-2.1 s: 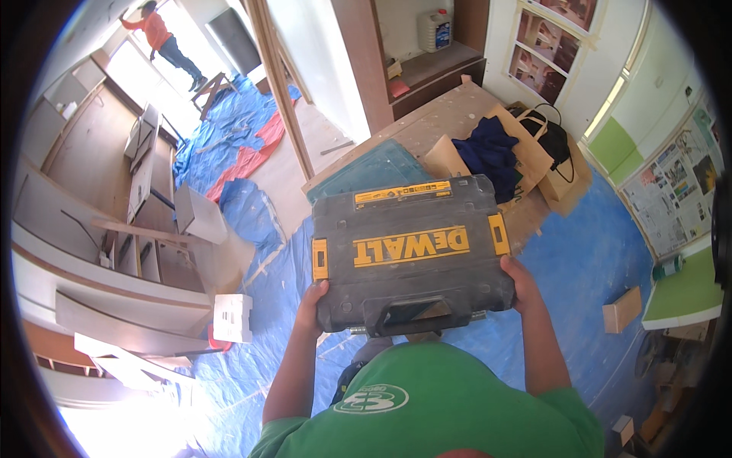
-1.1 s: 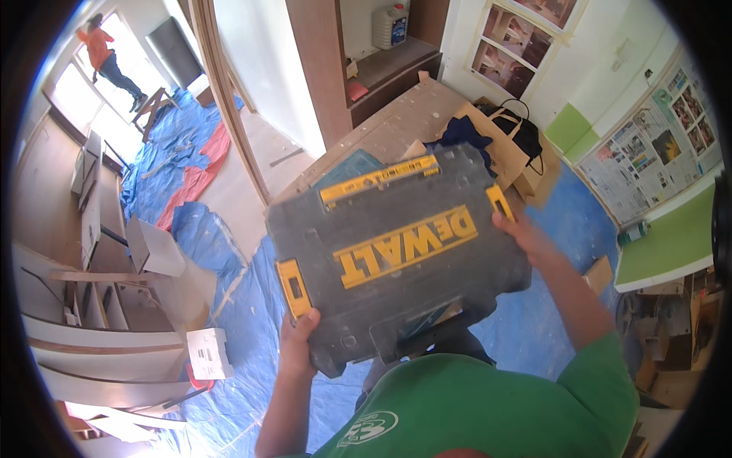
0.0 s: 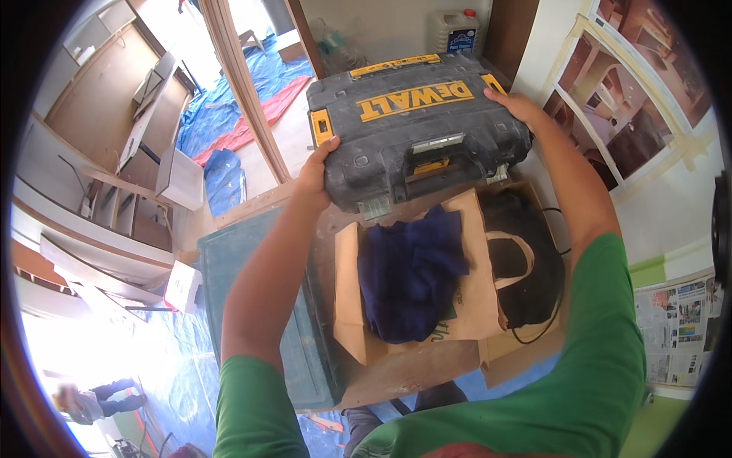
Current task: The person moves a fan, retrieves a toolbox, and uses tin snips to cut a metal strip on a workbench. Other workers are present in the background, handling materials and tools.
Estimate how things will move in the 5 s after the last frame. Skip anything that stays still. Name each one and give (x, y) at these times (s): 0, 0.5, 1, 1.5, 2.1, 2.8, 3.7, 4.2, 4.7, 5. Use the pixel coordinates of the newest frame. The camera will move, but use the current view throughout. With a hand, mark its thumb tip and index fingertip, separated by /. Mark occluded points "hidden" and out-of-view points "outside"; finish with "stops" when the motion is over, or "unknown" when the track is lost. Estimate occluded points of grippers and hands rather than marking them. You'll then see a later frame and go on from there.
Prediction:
teal plastic toolbox with hinged lid: (269, 309) (269, 309) (269, 309) (269, 309) (233, 331) (250, 314) (262, 303) (253, 304) (217, 307) (212, 308)
left hand: (337, 138)/(347, 141) (347, 148)/(356, 153) (350, 149)/(345, 158) (214, 372)/(222, 374) (242, 379)/(241, 368) (233, 355)/(237, 354) (217, 243)/(221, 238) (228, 256)/(223, 247) (241, 324)/(248, 319) (231, 337)/(237, 326)
right hand: (483, 90)/(490, 108) (482, 101)/(494, 115) (487, 99)/(494, 111) (415, 324)/(401, 313) (326, 376)/(358, 356) (343, 363)/(374, 341) (327, 374)/(361, 349) (329, 380)/(357, 352) (228, 377)/(227, 364) (233, 353)/(230, 339)

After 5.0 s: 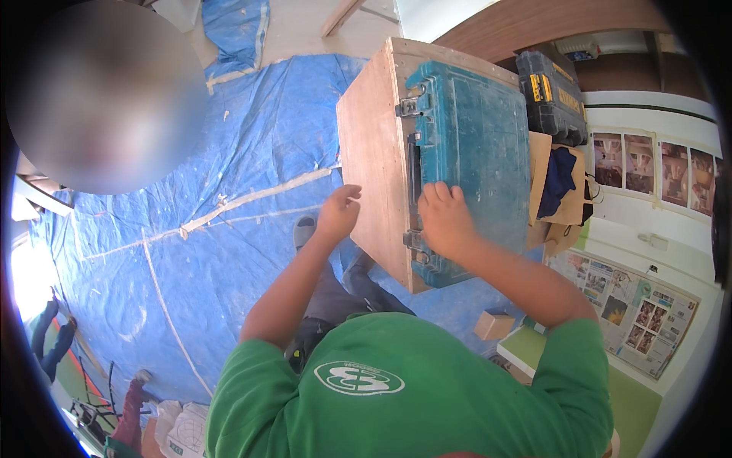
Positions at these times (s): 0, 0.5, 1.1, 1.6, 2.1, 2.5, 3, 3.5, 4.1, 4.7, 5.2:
teal plastic toolbox with hinged lid: (469, 172) (467, 178) (538, 201) (538, 203) (539, 211) (532, 212) (530, 211) (534, 216) (541, 218) (545, 218) (547, 217)
left hand: (351, 204)/(357, 188) (338, 244)/(340, 230) (304, 269)/(297, 274) (341, 297)/(339, 302) (376, 261)/(381, 252) (372, 294)/(368, 292) (424, 272)/(428, 266) (487, 230)/(477, 223) (488, 243)/(494, 230) (472, 253)/(484, 245) (483, 239)/(470, 222)
right hand: (427, 225)/(427, 208) (468, 241)/(470, 216) (601, 228)/(612, 212) (614, 219)/(625, 206) (618, 216)/(628, 203) (618, 212)/(629, 202) (617, 208)/(628, 198) (618, 207)/(622, 198) (618, 218)/(623, 208) stops

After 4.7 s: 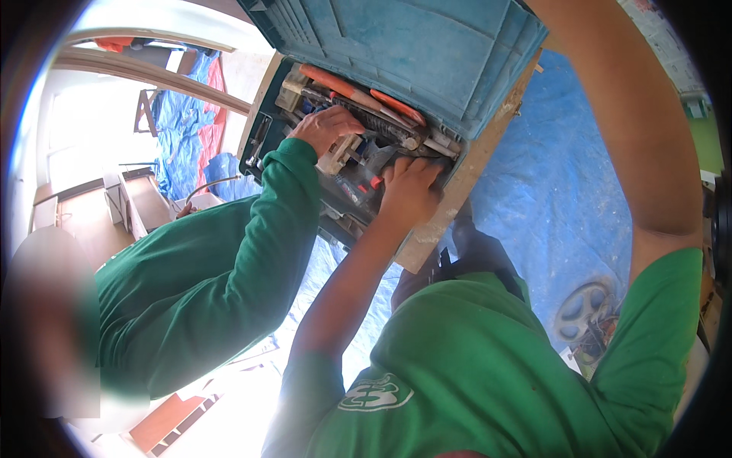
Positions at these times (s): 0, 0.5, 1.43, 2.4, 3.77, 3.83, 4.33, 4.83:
teal plastic toolbox with hinged lid: (383, 103) (385, 97) (383, 95) (386, 116) (338, 153) (341, 152) (322, 151) (295, 195)
tin snips with dark handles: hidden hidden hidden (380, 182) (324, 342) (325, 343) (339, 365) (343, 366)
left hand: (425, 194)/(438, 167) (412, 177)/(406, 163) (405, 172)/(410, 174) (325, 147)/(306, 132) (335, 334)/(310, 313) (337, 339)/(313, 319) (347, 360)/(330, 342) (353, 363)/(336, 346)
right hand: outside outside outside outside outside outside (275, 35)/(279, 4) (268, 160)/(255, 112)

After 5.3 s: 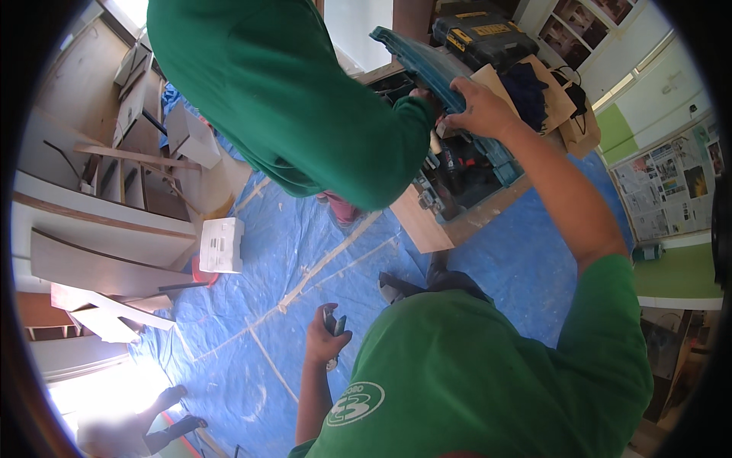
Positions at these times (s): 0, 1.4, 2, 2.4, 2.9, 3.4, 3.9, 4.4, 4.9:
teal plastic toolbox with hinged lid: (457, 137) (463, 123) (466, 117) (468, 116) (469, 119) (491, 118) (487, 110) (480, 108) (473, 110)
tin snips with dark handles: (333, 334) (338, 335) (339, 329) (342, 331) (345, 330) (349, 324) (344, 329) (344, 333) (368, 332)
left hand: (348, 333)/(334, 309) (352, 333)/(339, 308) (353, 333)/(341, 308) (356, 335)/(343, 310) (360, 334)/(347, 310) (362, 328)/(350, 302) (358, 334)/(345, 309) (357, 335)/(344, 311) (383, 328)/(363, 308)
right hand: (451, 120)/(457, 87) (483, 85)/(486, 63) (521, 57)/(523, 45) (558, 54)/(567, 46) (568, 57)/(576, 53) (558, 55)/(561, 56) (555, 60)/(564, 48) (566, 63)/(580, 54) (567, 74)/(577, 69)

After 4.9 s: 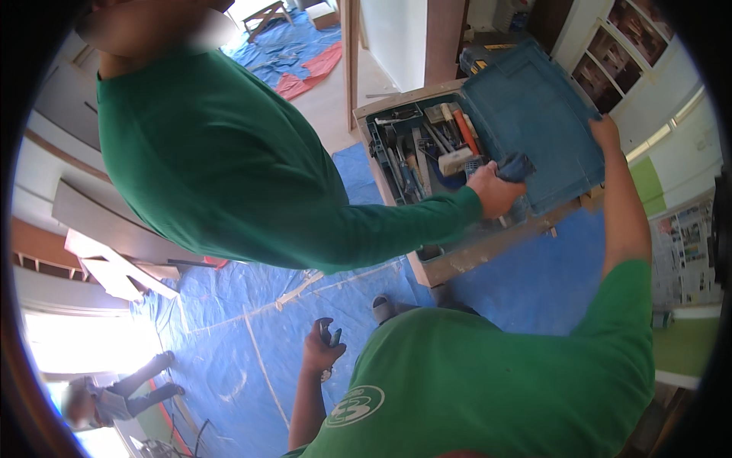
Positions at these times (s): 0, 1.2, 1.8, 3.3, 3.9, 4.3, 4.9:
teal plastic toolbox with hinged lid: (486, 149) (476, 161) stops
tin snips with dark handles: (328, 346) (427, 369) (414, 366) (468, 318) (390, 314) (390, 403) (457, 418)
left hand: (343, 346)/(329, 323) (513, 390)/(518, 393) (486, 442)/(491, 443) (464, 396)/(420, 382) (423, 329)/(398, 327) (424, 398)/(414, 403) (478, 410)/(474, 418)
right hand: (590, 119)/(602, 114) (451, 357)/(448, 367) (492, 348)/(495, 357) (493, 346)/(429, 304) (421, 311)/(395, 293) (407, 152)/(416, 154) (398, 142)/(399, 147)

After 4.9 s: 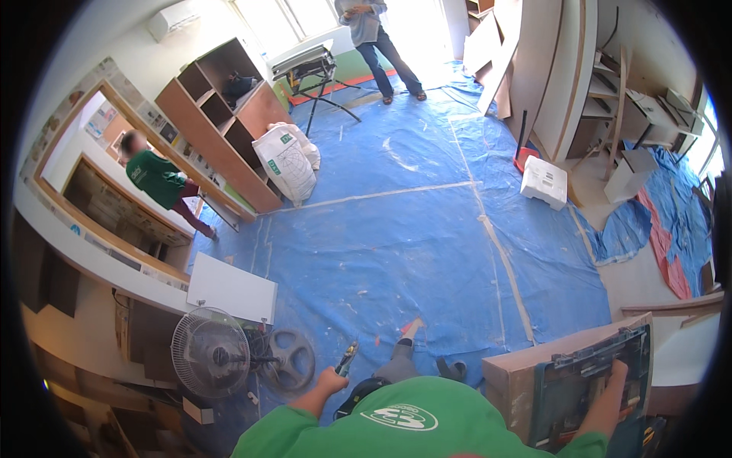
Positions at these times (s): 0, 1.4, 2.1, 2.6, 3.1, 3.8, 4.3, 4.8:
tin snips with dark handles: (344, 362) (350, 355) (345, 352) (343, 352) (352, 342) (345, 367) (333, 351) (324, 333)
hooked knife with wooden handle: hidden (623, 343) (590, 254) (565, 247) (518, 166) outside (287, 49) (250, 57)
left hand: (346, 384)/(335, 376) (341, 376)/(333, 364) (337, 372)/(329, 361) (335, 373)/(327, 363) (344, 365)/(336, 352) (345, 386)/(337, 382) (331, 368)/(325, 363) (322, 351)/(317, 349)
right hand: (617, 355)/(612, 356) (625, 353)/(621, 337) (551, 249)/(536, 239) (536, 243)/(500, 236) (512, 146)/(469, 161) outside/(356, 8) (320, 56)/(359, 51) (289, 69)/(313, 54)

